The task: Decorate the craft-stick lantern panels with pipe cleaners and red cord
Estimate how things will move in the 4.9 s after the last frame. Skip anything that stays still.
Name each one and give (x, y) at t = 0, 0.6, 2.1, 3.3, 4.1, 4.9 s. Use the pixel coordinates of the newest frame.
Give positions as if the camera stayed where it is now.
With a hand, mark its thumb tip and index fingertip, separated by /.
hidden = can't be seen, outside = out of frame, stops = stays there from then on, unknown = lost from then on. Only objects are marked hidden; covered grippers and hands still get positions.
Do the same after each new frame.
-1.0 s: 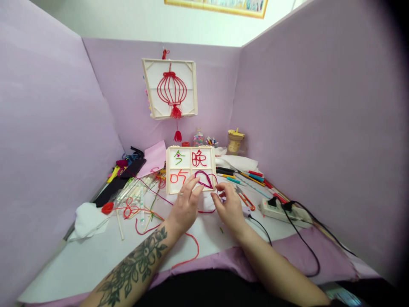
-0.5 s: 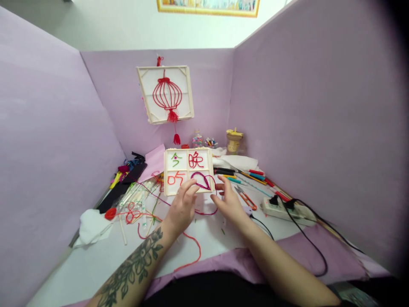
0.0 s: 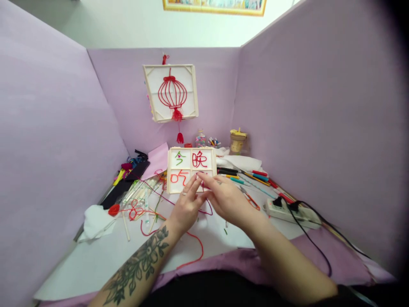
purple cord: (207, 213) (208, 219) (181, 194) (188, 205) hidden (182, 198)
left hand: (200, 198)/(212, 192) (196, 197)/(207, 193) (173, 166)/(175, 156) (199, 176)/(201, 178) unknown
right hand: (211, 189)/(201, 177) (210, 196)/(213, 181) (209, 189)/(212, 184) stops

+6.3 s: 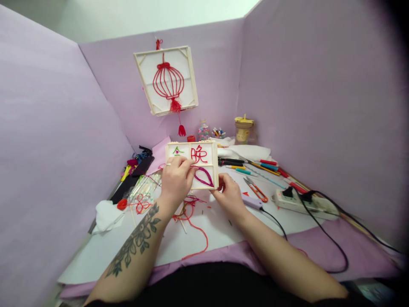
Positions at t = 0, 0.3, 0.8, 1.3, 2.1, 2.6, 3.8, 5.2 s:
purple cord: (187, 200) (188, 199) (187, 200) (186, 199) (194, 201) (196, 200) (194, 198) (205, 216)
left hand: (195, 167)/(194, 164) (196, 167)/(194, 164) (190, 165)/(188, 167) (185, 168)/(185, 168) (195, 172)/(193, 171) (199, 170)/(196, 173) (188, 170)/(186, 169) (185, 193)/(188, 187)

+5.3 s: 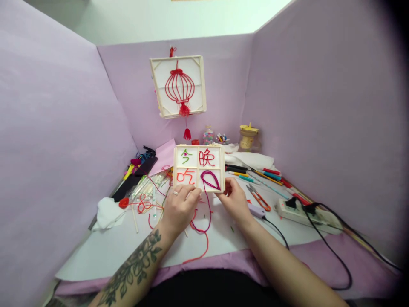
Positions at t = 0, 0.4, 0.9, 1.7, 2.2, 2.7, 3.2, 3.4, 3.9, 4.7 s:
right hand: (214, 189)/(219, 184) (221, 194)/(222, 191) (212, 182)/(207, 179) (211, 176)/(208, 176) (213, 176)/(209, 176) (231, 181)/(239, 185) (230, 190)/(235, 186) (238, 183)/(236, 183) (240, 198)/(246, 199) (253, 206)/(258, 204)

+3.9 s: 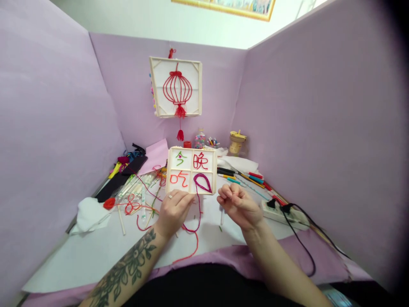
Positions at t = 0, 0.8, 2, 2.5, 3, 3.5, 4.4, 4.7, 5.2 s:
lilac hot glue gun: (223, 207) (223, 207) (218, 191) (216, 190) (215, 190) (214, 190) (214, 191) (215, 191) (217, 195)
right hand: (233, 198)/(237, 200) (244, 206)/(247, 204) (210, 198)/(211, 202) (208, 198)/(211, 206) (208, 197)/(211, 205) (208, 197)/(211, 205) (209, 198)/(214, 210) (210, 199)/(214, 210) (213, 201)/(218, 213)

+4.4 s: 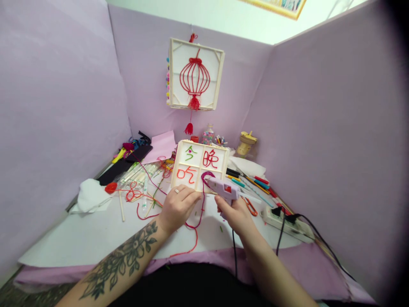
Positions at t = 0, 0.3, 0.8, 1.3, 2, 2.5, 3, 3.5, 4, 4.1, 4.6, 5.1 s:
lilac hot glue gun: (224, 189) (226, 190) (229, 194) (232, 197) (236, 199) (239, 201) (233, 200) (226, 198) (226, 198) (226, 198) (226, 198) hidden
right hand: (215, 196)/(219, 209) (216, 197)/(219, 208) (220, 199)/(222, 212) (224, 203)/(228, 216) (227, 206)/(230, 213) (230, 207)/(232, 215) unknown

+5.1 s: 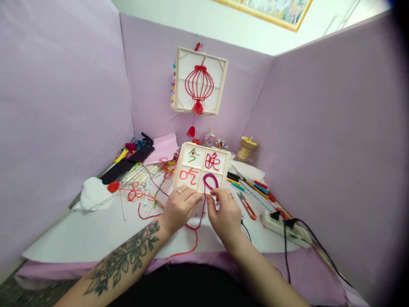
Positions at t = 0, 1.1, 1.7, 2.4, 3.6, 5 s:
purple cord: (202, 217) (203, 217) (202, 217) (203, 216) (210, 214) (212, 214)
right hand: (210, 195)/(210, 195) (214, 183)/(208, 182) (214, 184)/(209, 182) (216, 192)/(219, 197) (220, 192)/(218, 193) (216, 192)/(212, 186)

